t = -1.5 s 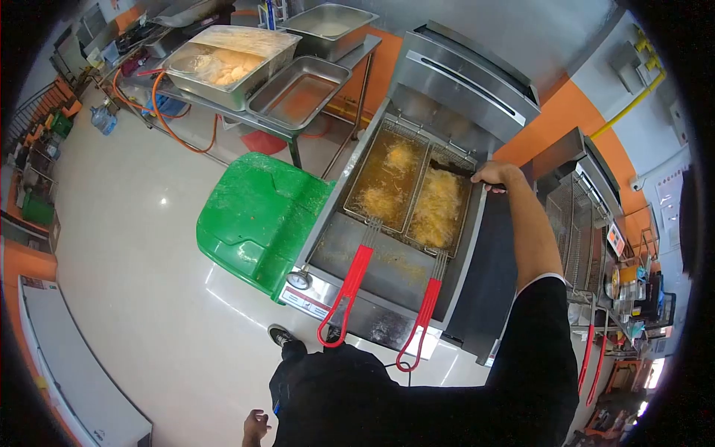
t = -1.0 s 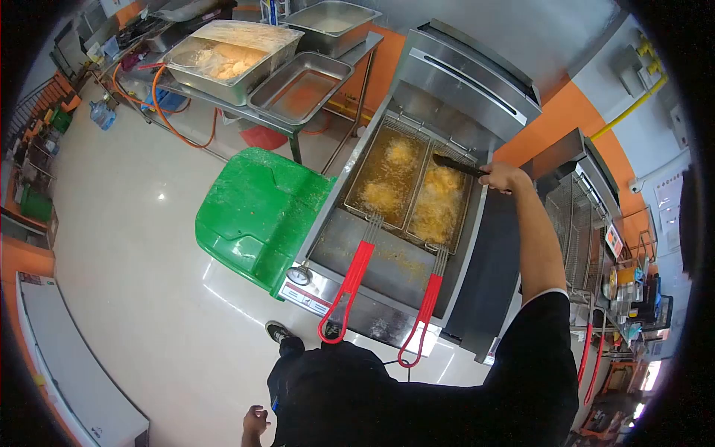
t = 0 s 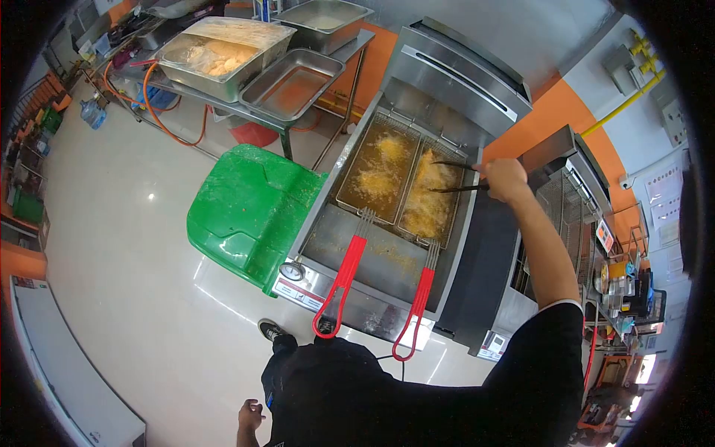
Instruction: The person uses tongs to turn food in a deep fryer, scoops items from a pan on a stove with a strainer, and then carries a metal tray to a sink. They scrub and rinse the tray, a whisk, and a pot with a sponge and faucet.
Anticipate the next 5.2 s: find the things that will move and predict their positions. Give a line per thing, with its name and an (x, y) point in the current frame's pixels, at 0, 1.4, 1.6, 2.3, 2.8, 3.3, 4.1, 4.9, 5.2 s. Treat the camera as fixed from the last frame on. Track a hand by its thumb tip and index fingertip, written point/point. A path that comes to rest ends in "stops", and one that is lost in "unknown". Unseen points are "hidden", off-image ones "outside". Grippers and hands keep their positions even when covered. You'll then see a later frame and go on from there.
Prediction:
black tongs: (463, 178) (458, 150) (441, 148) (456, 179) (455, 213) (467, 195) (470, 186) (422, 183) (428, 204)
battered fried chicken piece: (431, 171) (414, 147) (385, 142) (389, 148) stops
battered fried chicken piece: hidden hidden hidden hidden hidden (435, 188) (439, 193) (379, 187) (383, 206)
right hand: (494, 186)/(480, 167) (494, 170)/(483, 150) (474, 169)/(459, 144) (496, 197)/(476, 169) (483, 226)/(468, 202) (495, 212)/(487, 189) (498, 205)/(493, 191) (455, 202)/(445, 180) (460, 218)/(449, 191)

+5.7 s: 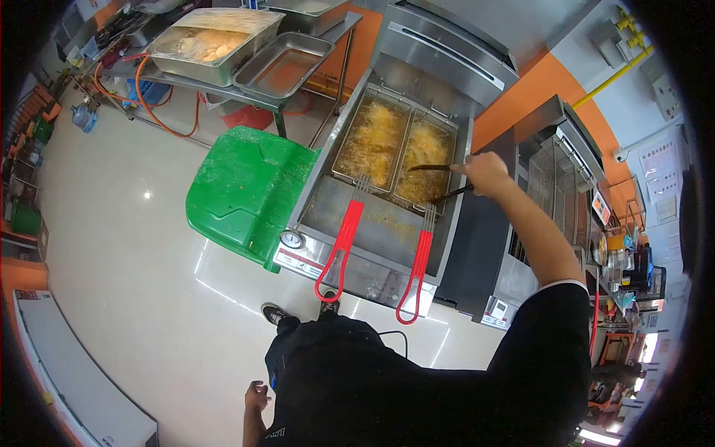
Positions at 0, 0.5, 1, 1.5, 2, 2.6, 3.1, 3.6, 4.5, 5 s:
black tongs: (449, 180) (444, 177) (456, 175) (453, 154) (455, 160) (459, 169) (458, 150) (431, 166) (460, 146) (449, 137)
battered fried chicken piece: hidden hidden hidden (432, 152) (436, 159) (428, 170) (422, 157) hidden hidden hidden
right hand: (480, 189)/(460, 169) (481, 183)/(464, 167) (491, 185)/(473, 163) (472, 166)/(479, 154) (477, 172)/(470, 156) (487, 183)/(475, 158) (487, 169)/(476, 143) (452, 178)/(447, 156) (489, 162)/(488, 150) (468, 148)/(476, 139)

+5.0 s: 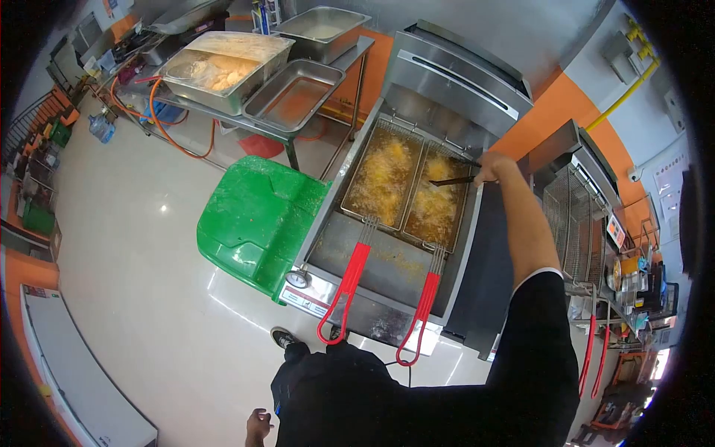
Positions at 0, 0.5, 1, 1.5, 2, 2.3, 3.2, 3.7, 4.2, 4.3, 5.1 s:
black tongs: (460, 172) (460, 177) (477, 170) (475, 197) (463, 236) (457, 243) (575, 244) (599, 253) (588, 240) (588, 239) (552, 257)
left hand: (269, 415)/(264, 411) (268, 414)/(264, 409) (267, 412)/(263, 407) (258, 397)/(254, 394) (224, 368)/(222, 361) (196, 349)/(194, 341) (236, 367)/(234, 360) (254, 381)/(250, 375) (252, 390)/(248, 386) (251, 392)/(247, 388) (171, 357)/(171, 355)
right hand: (480, 184)/(488, 173) (482, 187)/(490, 188) (496, 188)/(502, 181) (495, 220)/(500, 206) (482, 263)/(483, 252) (470, 281)/(472, 266) (571, 263)/(585, 231) (613, 267)/(617, 240) (612, 234)/(613, 237) (611, 233)/(612, 234) (304, 90)/(317, 96)

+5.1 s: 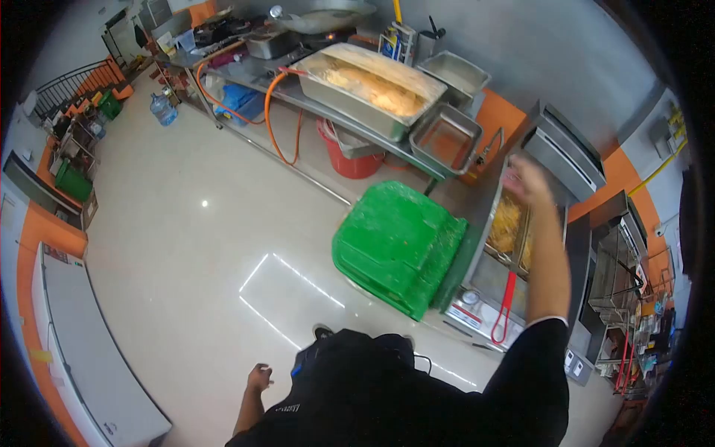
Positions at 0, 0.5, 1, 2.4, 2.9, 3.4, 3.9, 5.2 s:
shallow metal tray with red residue: (446, 139) (448, 139) (441, 153) (166, 91) (187, 47) (199, 48) (213, 52) (215, 51)
round mesh strainer with metal handle: hidden (276, 29) (276, 29) (276, 29) (276, 29) (276, 29) (276, 29) outside
left hand: (271, 370)/(268, 367) (207, 317)/(206, 315) (185, 288)/(184, 289) (116, 155)/(118, 159) (173, 58)/(175, 57) (194, 44)/(195, 45) (196, 51)/(198, 52) (180, 54)/(181, 52)
right hand: (516, 158)/(513, 162) (456, 167)/(452, 167) (445, 187)/(441, 190) (158, 102)/(159, 102) (179, 54)/(182, 53) (184, 61)/(186, 62) (199, 66)/(198, 67) (220, 11)/(225, 10)

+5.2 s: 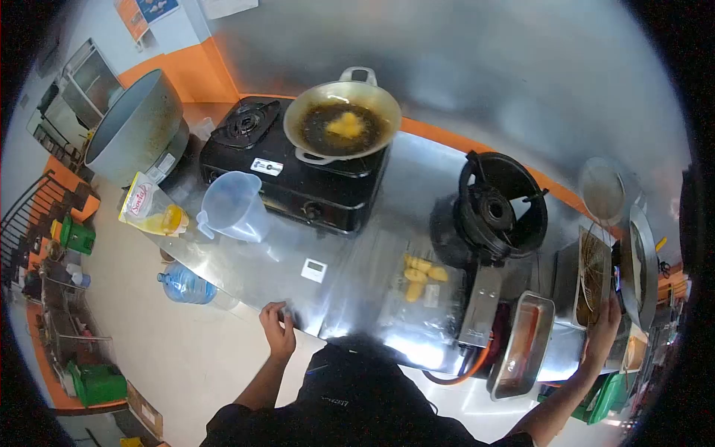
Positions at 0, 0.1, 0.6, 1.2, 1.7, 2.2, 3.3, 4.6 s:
round mesh strainer with metal handle: (602, 192) (547, 128) (370, 92) (350, 123) (352, 107) (339, 97) (332, 93) (389, 74)
cluster of golden fried nuggets: (345, 125) (345, 125) (345, 125) (330, 120) (341, 119) (343, 130) stops
left hand: (288, 316)/(284, 304) (270, 304)/(266, 293) (255, 281)/(244, 269) (254, 281)/(243, 270) (254, 282)/(242, 270) (255, 283)/(240, 271) (254, 283)/(239, 270) (245, 309)/(229, 298)
right hand: (603, 299)/(608, 290) (585, 261)/(589, 246) (402, 127)/(406, 123) (386, 153)/(383, 159) (380, 139)/(385, 136) (383, 154)/(377, 131) (360, 143)/(365, 134) (443, 164)/(438, 163)

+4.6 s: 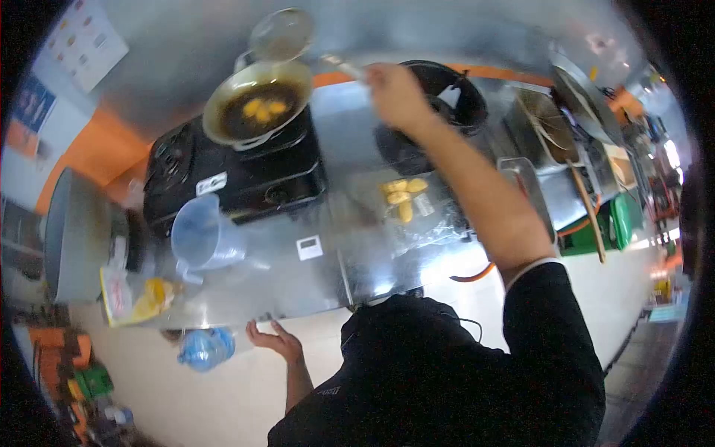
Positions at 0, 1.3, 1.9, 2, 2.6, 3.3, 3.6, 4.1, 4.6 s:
shallow metal tray with red residue: (527, 196) (527, 196) (518, 277) (472, 324) (199, 445) (135, 443) outside hidden hidden
round mesh strainer with metal handle: (283, 36) (560, 122) hidden hidden hidden hidden hidden hidden hidden
left hand: (274, 323)/(253, 323) (412, 348)/(410, 343) outside outside outside outside outside unknown
right hand: (375, 80)/(369, 83) (568, 235)/(562, 237) (491, 309)/(491, 294) (436, 356)/(437, 339) (220, 420)/(222, 412) (130, 441)/(130, 440) outside outside outside

